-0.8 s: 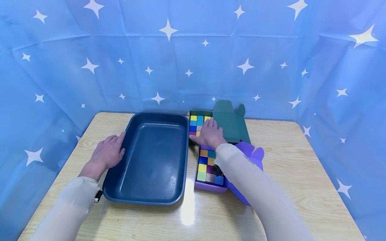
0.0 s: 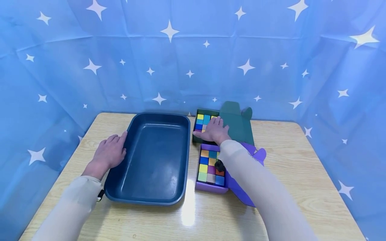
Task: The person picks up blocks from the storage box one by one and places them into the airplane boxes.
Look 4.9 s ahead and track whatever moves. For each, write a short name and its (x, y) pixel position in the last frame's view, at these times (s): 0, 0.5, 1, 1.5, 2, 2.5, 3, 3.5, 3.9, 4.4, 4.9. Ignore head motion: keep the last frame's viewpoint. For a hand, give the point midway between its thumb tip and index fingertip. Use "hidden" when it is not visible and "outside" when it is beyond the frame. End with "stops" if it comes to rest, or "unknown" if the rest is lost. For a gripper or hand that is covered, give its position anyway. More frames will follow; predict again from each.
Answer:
green cardboard box with colorful blocks: (216, 126) (220, 126) (235, 126) (255, 127) (269, 129) (270, 129) stops
purple cardboard box with colorful blocks: (224, 171) (224, 171) (224, 171) (224, 171) (224, 171) (224, 171) (224, 171) (226, 170) (228, 169) (252, 171) (273, 171)
right hand: (209, 125) (213, 126) (228, 130) (250, 130) (265, 131) (265, 124) (219, 142) (209, 162) (213, 164) (238, 166) (259, 167)

